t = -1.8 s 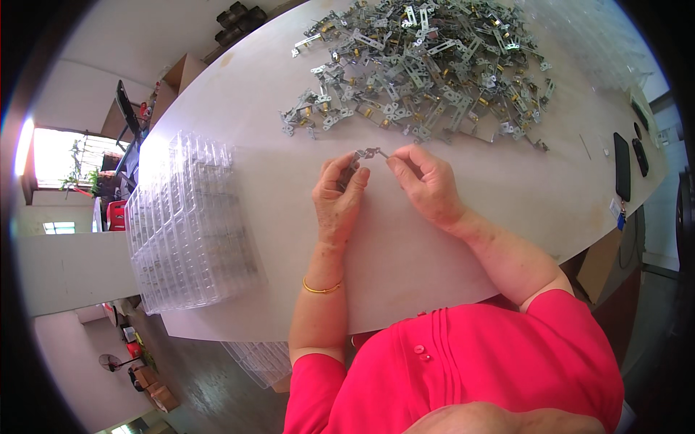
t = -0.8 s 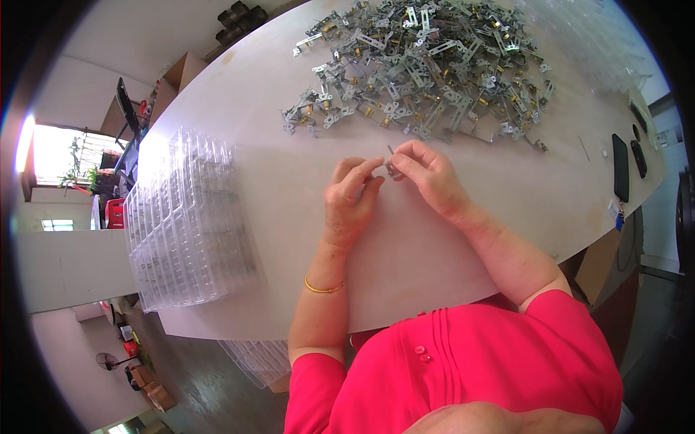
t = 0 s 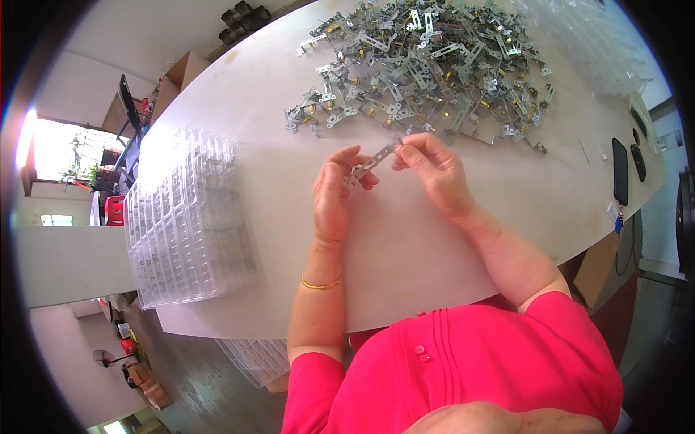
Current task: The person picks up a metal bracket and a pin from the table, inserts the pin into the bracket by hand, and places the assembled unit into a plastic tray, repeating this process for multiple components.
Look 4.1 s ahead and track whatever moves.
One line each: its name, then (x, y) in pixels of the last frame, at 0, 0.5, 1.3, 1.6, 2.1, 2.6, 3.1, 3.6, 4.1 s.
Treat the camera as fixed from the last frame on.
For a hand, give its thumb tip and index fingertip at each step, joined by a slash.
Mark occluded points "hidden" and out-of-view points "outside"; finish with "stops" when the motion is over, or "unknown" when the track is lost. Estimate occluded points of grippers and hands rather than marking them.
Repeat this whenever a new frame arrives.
thin metal pin: (400, 142) (389, 151) (378, 165) (379, 164) (380, 170) (384, 156) (381, 161) (377, 155) (385, 158)
slotted metal bracket: (372, 162) (359, 159) (362, 169) (362, 171) (366, 179) (357, 174) (360, 175) (375, 173) (380, 190)
left hand: (339, 165)/(356, 147) (340, 160)/(356, 146) (362, 166)/(362, 172) (365, 168)/(360, 174) (374, 174)/(370, 178) (346, 161)/(361, 177) (350, 163)/(364, 179) (372, 173)/(369, 182) (392, 185)/(381, 188)
right hand: (401, 155)/(398, 155) (398, 155)/(391, 157) (386, 174)/(386, 174) (391, 171)/(388, 162) (389, 172)/(388, 168) (392, 165)/(392, 163) (388, 168)/(389, 168) (395, 165)/(385, 163) (392, 165)/(385, 163)

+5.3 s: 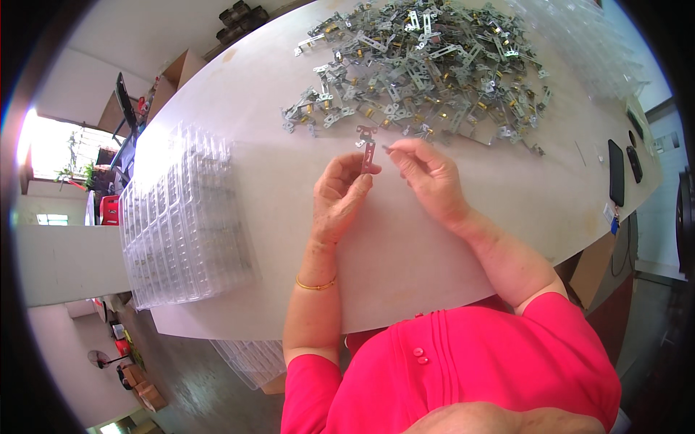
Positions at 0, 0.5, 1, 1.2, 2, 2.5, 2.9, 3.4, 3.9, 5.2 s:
thin metal pin: (387, 149) (381, 160) (383, 155) (382, 158) (404, 139) (417, 128) (390, 158) (383, 169) (385, 171) (362, 166)
slotted metal bracket: (367, 154) (369, 158) (372, 158) (371, 157) (387, 165) (393, 150) (276, 164) (125, 202) (146, 202) hidden
left hand: (371, 177)/(368, 157) (374, 178)/(363, 156) (378, 179)/(366, 155) (377, 179)/(365, 155) (377, 182)/(381, 165) (387, 169)/(378, 164) (281, 167)/(266, 156) (128, 207)/(128, 212) (149, 203)/(143, 209) (210, 225)/(203, 213)
right hand: (397, 156)/(394, 152) (393, 165)/(394, 159) (394, 165)/(397, 163) (389, 170)/(393, 168) (398, 146)/(394, 146) (421, 136)/(415, 133) (397, 164)/(394, 164) (390, 172)/(390, 174) (391, 176)/(391, 176) (372, 170)/(373, 169)

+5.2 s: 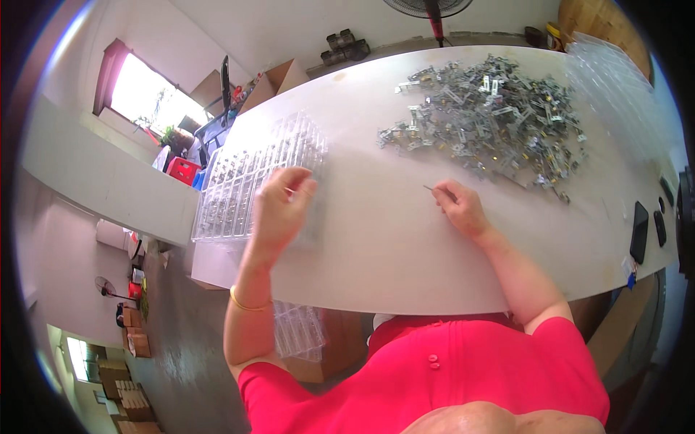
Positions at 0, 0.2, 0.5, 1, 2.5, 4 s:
thin metal pin: (429, 188) (430, 183) (424, 192) (423, 205) (421, 208) (439, 188)
metal bracket with brass clips: hidden hidden hidden (403, 143) (406, 139) (421, 188)
left hand: (311, 182)/(307, 174) (365, 195)/(361, 187) (375, 153)/(373, 152) (400, 146)/(396, 140) (412, 149)/(408, 150) (419, 190)/(420, 185)
right hand: (435, 192)/(436, 193) (435, 189)/(434, 190) (431, 197)/(430, 199) (432, 211)/(433, 209) (431, 213)/(432, 209) (444, 194)/(444, 190)

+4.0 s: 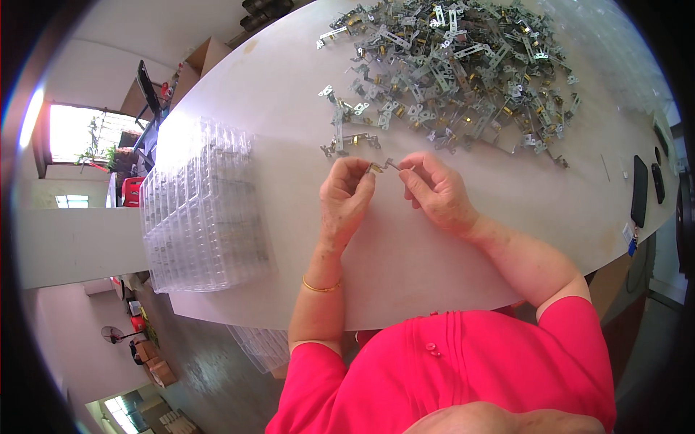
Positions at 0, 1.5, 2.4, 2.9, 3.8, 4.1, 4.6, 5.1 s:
metal bracket with brass clips: (371, 170) (369, 176) (378, 188) (380, 187) (371, 168) (364, 181) (376, 176) (380, 180)
left hand: (370, 174)/(370, 166) (363, 172)/(361, 168) (381, 187)/(381, 183) (379, 183)/(379, 180) (358, 169)/(367, 150) (355, 167)/(372, 172) (370, 171)/(377, 177) (382, 179)/(378, 178)
right hand: (403, 175)/(402, 169) (403, 176)/(403, 172) (409, 175)/(398, 176) (408, 181)/(409, 178) (412, 165)/(405, 165) (400, 183)/(397, 182) (401, 181)/(397, 182) (401, 182)/(398, 174)

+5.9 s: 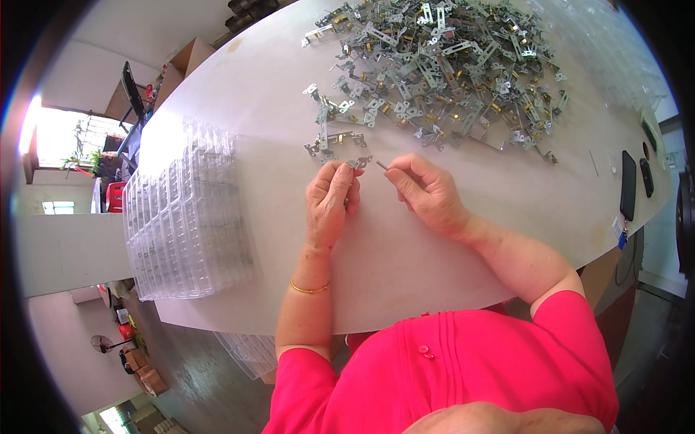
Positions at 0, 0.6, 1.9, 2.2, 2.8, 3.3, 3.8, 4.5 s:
thin metal pin: (382, 166) (380, 168) (393, 155) (398, 149) (380, 179) (376, 181) (395, 162) (407, 149)
metal bracket with brass clips: (354, 176) (361, 177) (379, 185) (389, 177) (370, 167) (371, 168) (384, 178) (392, 174)
left hand: (344, 164)/(359, 175) (356, 172)/(361, 177) (380, 191)/(377, 179) (383, 198)/(388, 175) (380, 191)/(366, 154) (380, 191)/(368, 155) (373, 199)/(380, 176) (389, 181)/(380, 173)
right hand: (390, 176)/(390, 177) (389, 178)/(390, 177) (400, 163)/(395, 163) (404, 160)/(398, 160) (391, 185)/(392, 181) (391, 186)/(395, 184) (405, 169)/(401, 163) (414, 159)/(409, 155)

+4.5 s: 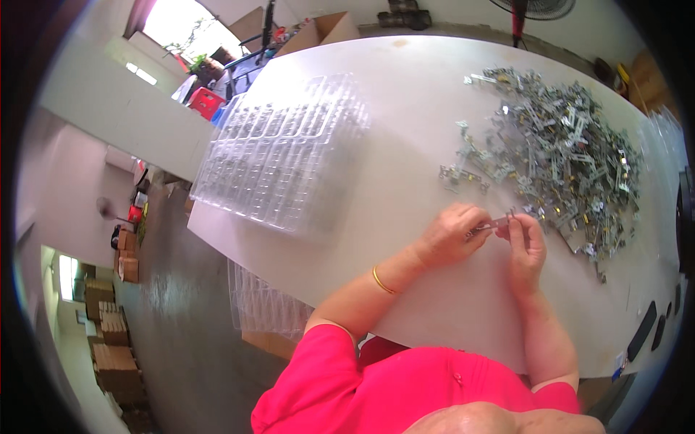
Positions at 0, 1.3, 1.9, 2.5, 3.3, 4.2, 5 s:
thin metal pin: (511, 213) (509, 212) (505, 215) (493, 214) (485, 215) (496, 209) (492, 213)
metal bracket with brass clips: (491, 226) (238, 166) hidden hidden hidden hidden hidden
metal bracket with brass clips: (460, 152) (460, 152) (460, 152) (460, 152) (458, 148) (466, 189) (474, 207)
left hand: (485, 230)/(484, 220) (239, 166)/(236, 169) (245, 168)/(242, 167) (432, 173)/(429, 170) (456, 159)/(441, 159) (458, 180)/(452, 184) (469, 201)/(467, 211)
right hand: (512, 223)/(510, 218) (510, 220)/(507, 218) (507, 222)/(505, 220) (497, 224)/(497, 223) (489, 226)/(490, 224) (499, 221)/(497, 219) (495, 224)/(494, 220)

